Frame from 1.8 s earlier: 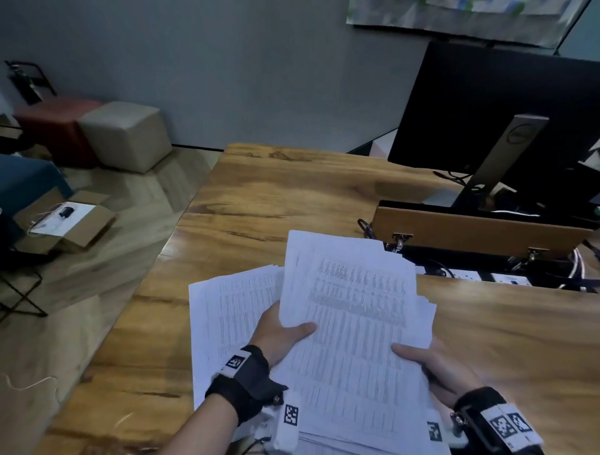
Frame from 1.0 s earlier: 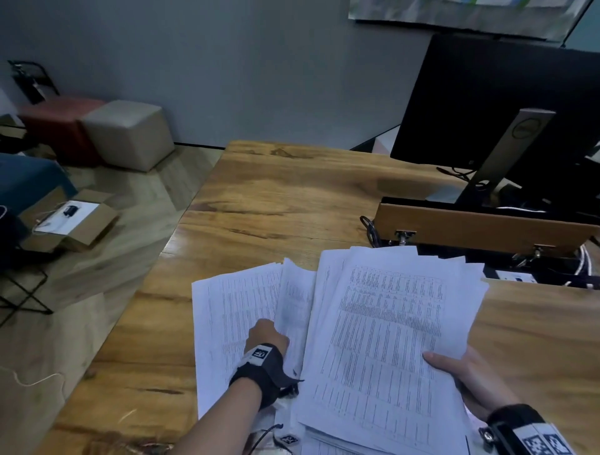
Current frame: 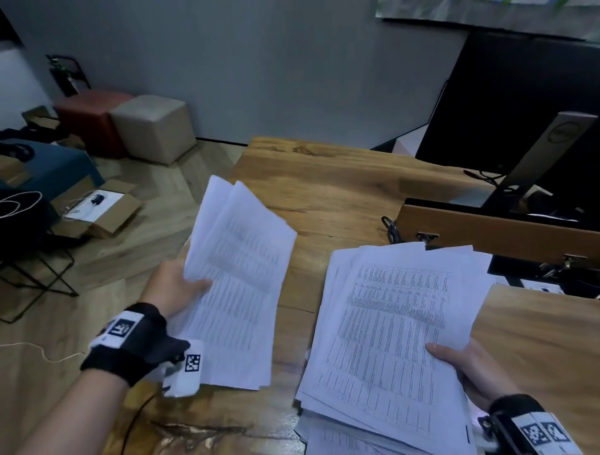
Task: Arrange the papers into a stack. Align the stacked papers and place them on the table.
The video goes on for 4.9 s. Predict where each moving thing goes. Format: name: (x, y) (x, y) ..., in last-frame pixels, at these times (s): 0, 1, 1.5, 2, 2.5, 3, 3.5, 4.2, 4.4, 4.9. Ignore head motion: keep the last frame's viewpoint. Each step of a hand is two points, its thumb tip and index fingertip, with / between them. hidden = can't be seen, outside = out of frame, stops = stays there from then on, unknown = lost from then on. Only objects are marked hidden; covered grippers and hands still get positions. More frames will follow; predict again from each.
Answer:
thick stack of printed papers: (392, 347) (326, 352) (331, 315) (348, 261) (343, 248) (339, 261) (360, 268) (327, 352) (317, 353) (311, 352)
left hand: (211, 281)/(210, 280) (285, 340)/(280, 319) (296, 299)/(288, 284) (299, 272)/(300, 247) (288, 273)/(278, 248) (296, 272)/(283, 242) (276, 276)/(257, 244) (256, 371)/(255, 353) (237, 362)/(244, 345) (255, 344)/(256, 324)
right hand: (425, 348)/(416, 328) (357, 337)/(346, 343) (368, 335)/(359, 321) (376, 293)/(379, 273) (371, 290)/(377, 275) (368, 292)/(377, 269) (380, 294)/(376, 292) (375, 381)/(366, 386) (422, 357)/(420, 379) (379, 345)/(385, 349)

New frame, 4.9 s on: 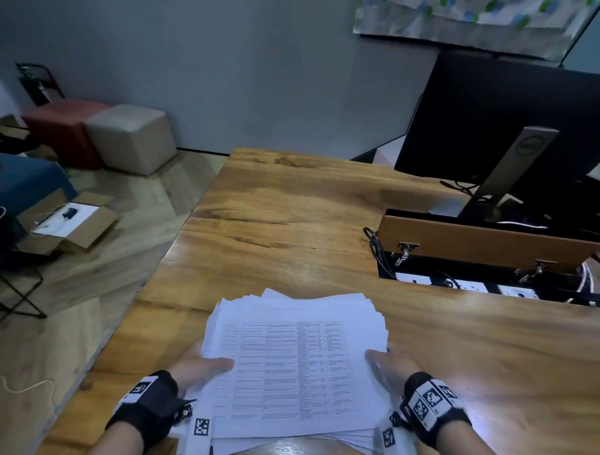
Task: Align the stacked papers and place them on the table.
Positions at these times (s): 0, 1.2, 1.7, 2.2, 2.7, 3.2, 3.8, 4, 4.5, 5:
thick stack of printed papers: (295, 371) (295, 321) (299, 316) (299, 335) (300, 329) (298, 333) (297, 330) (300, 307) (303, 311) (303, 331)
left hand: (236, 367)/(238, 344) (221, 339)/(210, 315) (214, 339)/(212, 313) (217, 335)/(219, 318) (231, 329)/(218, 308) (217, 324)/(214, 295) (217, 315)/(215, 292) (220, 321)/(213, 287) (231, 320)/(224, 295) (227, 328)/(225, 301)
right hand: (364, 359)/(370, 363) (370, 357)/(380, 329) (384, 358)/(388, 334) (372, 358)/(378, 338) (374, 363)/(378, 337) (379, 380)/(372, 346) (377, 364)/(370, 335) (376, 349)/(378, 323) (374, 353)/(384, 326) (371, 357)/(373, 327)

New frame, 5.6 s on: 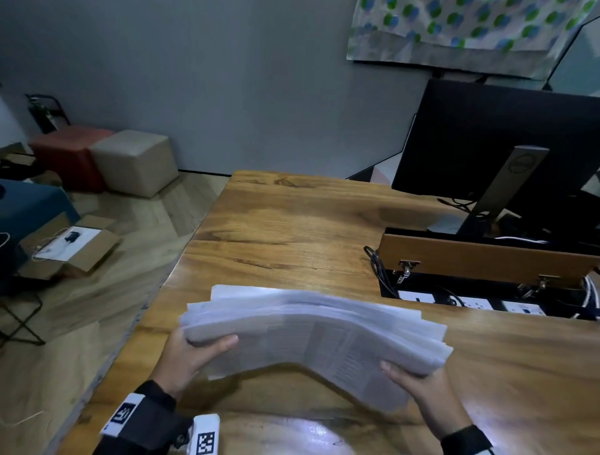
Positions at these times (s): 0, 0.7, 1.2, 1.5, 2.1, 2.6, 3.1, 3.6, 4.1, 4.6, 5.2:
thick stack of printed papers: (309, 338) (308, 352) (306, 366) (317, 341) (326, 344) (319, 326) (319, 327) (323, 329) (324, 318) (320, 338) (322, 318)
left hand: (235, 353)/(227, 316) (248, 363)/(242, 332) (240, 356)/(225, 335) (258, 367)/(212, 366) (286, 337)/(285, 325) (286, 312)/(267, 284) (223, 275)/(236, 245) (265, 300)/(240, 230) (289, 292)/(281, 268) (277, 305)/(262, 278) (286, 312)/(282, 290)
right hand: (381, 371)/(385, 343) (364, 379)/(376, 355) (366, 396)/(376, 363) (361, 369)/(369, 352) (371, 378)/(358, 347) (353, 338)/(362, 309) (359, 333)/(366, 304) (369, 322)/(369, 294) (364, 323)/(370, 293) (355, 340)/(366, 314) (357, 332)/(361, 314)

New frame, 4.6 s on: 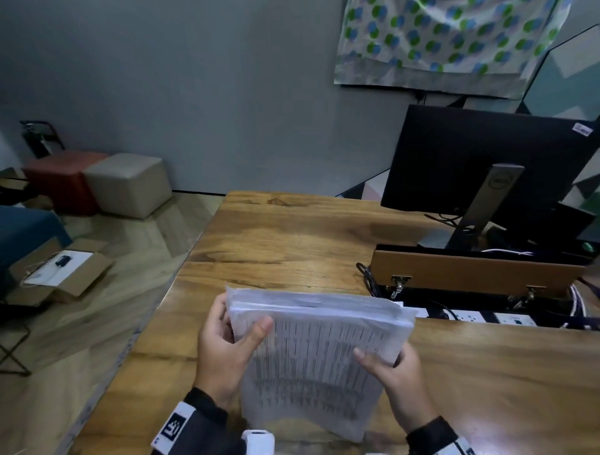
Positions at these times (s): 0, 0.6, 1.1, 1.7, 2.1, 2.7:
thick stack of printed papers: (313, 358) (315, 339) (313, 348) (316, 361) (323, 344) (306, 372)
left hand: (270, 327)/(255, 301) (279, 334)/(275, 312) (277, 323)/(272, 297) (284, 330)/(277, 303) (285, 328)/(283, 302) (270, 382)/(264, 369)
right hand: (347, 359)/(358, 333) (349, 351)/(352, 333) (350, 341)/(357, 314) (354, 350)/(363, 319) (366, 340)/(370, 311) (348, 394)/(340, 393)

